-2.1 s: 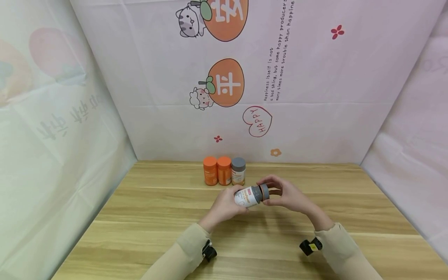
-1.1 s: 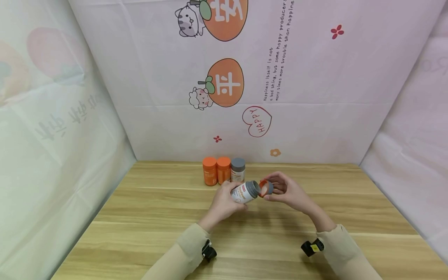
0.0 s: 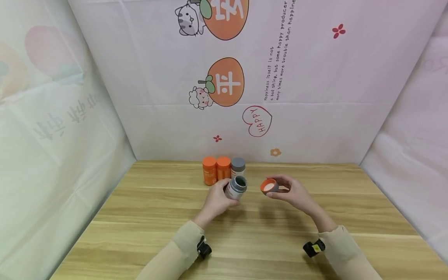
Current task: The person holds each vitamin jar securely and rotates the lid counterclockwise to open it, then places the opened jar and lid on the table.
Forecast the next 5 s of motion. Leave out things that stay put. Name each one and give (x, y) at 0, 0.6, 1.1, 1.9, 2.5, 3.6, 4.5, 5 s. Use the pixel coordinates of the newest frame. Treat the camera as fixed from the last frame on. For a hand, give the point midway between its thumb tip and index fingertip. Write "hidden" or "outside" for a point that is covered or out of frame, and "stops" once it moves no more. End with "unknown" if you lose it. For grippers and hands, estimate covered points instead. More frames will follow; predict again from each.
gray vitamin jar with white label: (236, 187) (225, 185) (219, 182) (209, 180) (201, 178) (190, 175) (186, 173) (185, 172)
gray lid with orange interior: (270, 186) (276, 185) (280, 185) (286, 185) (290, 186) (299, 183) (304, 181) (306, 181)
left hand: (242, 193) (233, 189) (226, 187) (216, 184) (208, 183) (197, 179) (193, 176) (192, 174)
right hand: (272, 186) (278, 185) (282, 185) (288, 184) (293, 186) (301, 182) (307, 180) (309, 180)

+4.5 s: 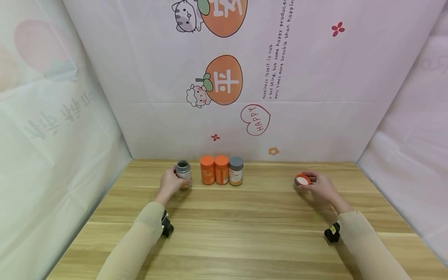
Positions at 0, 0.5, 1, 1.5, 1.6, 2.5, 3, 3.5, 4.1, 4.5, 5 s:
right hand: (305, 179) (307, 179) (310, 178) (310, 178) (311, 178) (312, 179) (312, 179) (313, 179) (314, 180) (318, 181) (323, 186)

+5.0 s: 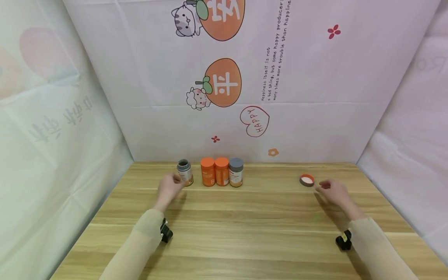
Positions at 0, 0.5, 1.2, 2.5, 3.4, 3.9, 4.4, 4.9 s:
left hand: (187, 182) (195, 185) (205, 184) (209, 179) (213, 174) (214, 174) (214, 179) (218, 182)
right hand: (323, 186) (319, 191) (307, 191) (288, 189) (287, 189) (286, 189) (282, 189) (277, 191)

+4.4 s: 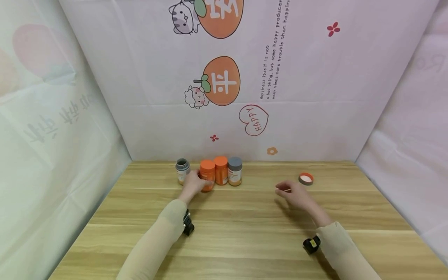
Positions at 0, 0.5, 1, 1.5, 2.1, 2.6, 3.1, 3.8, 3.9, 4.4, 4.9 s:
orange vitamin jar: (207, 176) (211, 179) (218, 182) (225, 185) (235, 187) (241, 189) (244, 193) stops
left hand: (213, 178) (217, 181) (223, 184) (231, 188) (238, 192) (244, 195) (248, 198) stops
right hand: (281, 188) (277, 190) (273, 190) (268, 188) (262, 185) (257, 182) (254, 182) (253, 185) stops

